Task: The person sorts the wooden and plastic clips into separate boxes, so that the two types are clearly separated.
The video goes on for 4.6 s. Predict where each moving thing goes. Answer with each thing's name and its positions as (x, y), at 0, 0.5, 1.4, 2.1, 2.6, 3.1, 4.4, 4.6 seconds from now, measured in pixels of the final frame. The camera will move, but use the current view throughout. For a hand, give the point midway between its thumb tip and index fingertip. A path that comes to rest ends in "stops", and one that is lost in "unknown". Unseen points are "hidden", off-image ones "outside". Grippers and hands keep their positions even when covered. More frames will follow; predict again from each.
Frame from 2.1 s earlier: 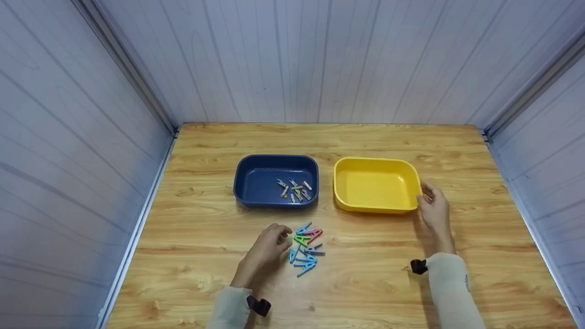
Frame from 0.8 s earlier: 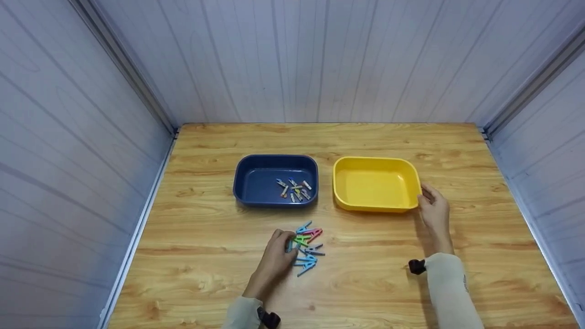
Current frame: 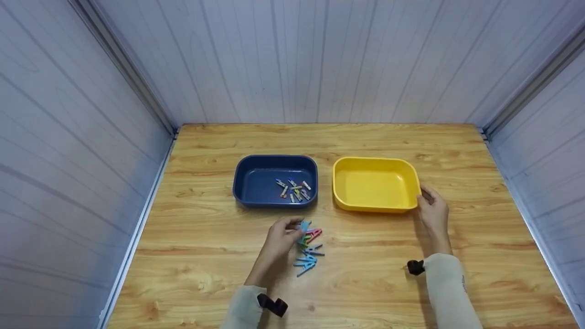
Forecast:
light blue plastic clip: (303, 229) (318, 213) (342, 196) (367, 187) stops
left hand: (300, 222) (317, 204) (339, 188) (341, 184) (336, 190) (322, 207) (301, 225) (301, 225)

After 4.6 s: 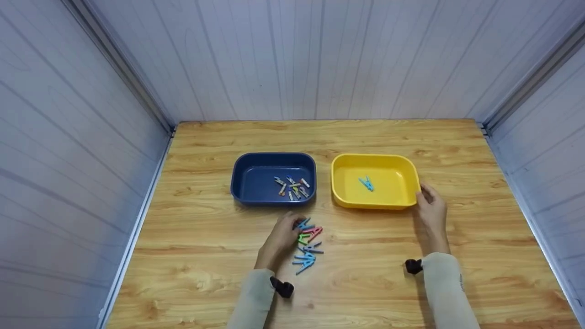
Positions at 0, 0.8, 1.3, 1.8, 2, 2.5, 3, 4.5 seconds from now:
light blue plastic clip: (305, 226) (320, 213) (331, 199) (343, 189) (345, 187) (346, 184) (355, 198) (355, 198)
left hand: (300, 222) (314, 210) (325, 198) (338, 188) (339, 185) (339, 182) (334, 184) (316, 227)

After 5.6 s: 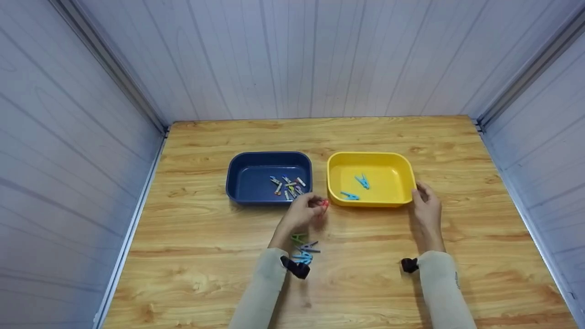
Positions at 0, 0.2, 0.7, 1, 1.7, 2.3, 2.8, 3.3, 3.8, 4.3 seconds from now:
red plastic clip: (323, 205) (325, 201) (329, 194) (333, 188) (340, 182) (340, 170) stops
left hand: (322, 204) (325, 199) (329, 188) (333, 181) (336, 175) (332, 179) (326, 186) (314, 200) (305, 216) (298, 228)

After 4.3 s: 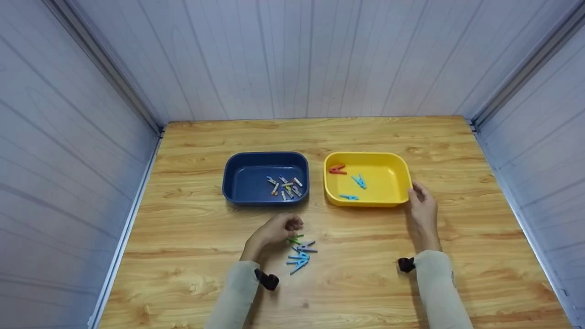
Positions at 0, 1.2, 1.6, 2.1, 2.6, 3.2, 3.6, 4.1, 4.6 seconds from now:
green plastic clip: (295, 239) (297, 233) (299, 227) (301, 219) (308, 211) (315, 203) (323, 194) (331, 186) (335, 186)
left hand: (295, 229) (294, 230) (294, 226) (299, 216) (304, 209) (311, 202) (318, 194) (326, 185) (327, 181)

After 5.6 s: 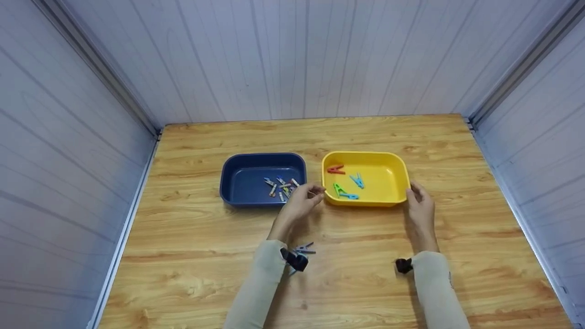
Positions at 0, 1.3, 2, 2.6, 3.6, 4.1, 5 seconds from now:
gray plastic clip: (304, 249) (304, 249) (307, 248) (306, 236) (315, 215) (323, 204) (330, 191)
left hand: (321, 191) (310, 237) (306, 247) (303, 236) (311, 213) (319, 203) (327, 189)

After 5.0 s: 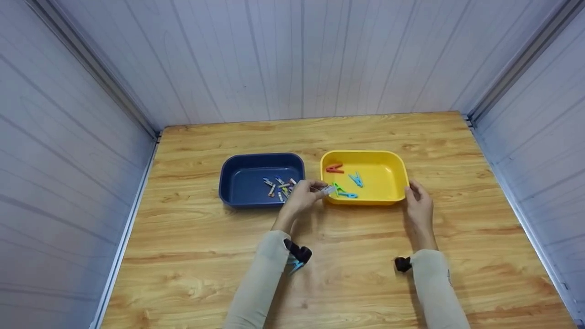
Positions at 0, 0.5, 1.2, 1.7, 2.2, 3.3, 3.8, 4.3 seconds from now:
left hand: (325, 188) (330, 181) (327, 178) (326, 186) (320, 197) (293, 245) (288, 245) (290, 241)

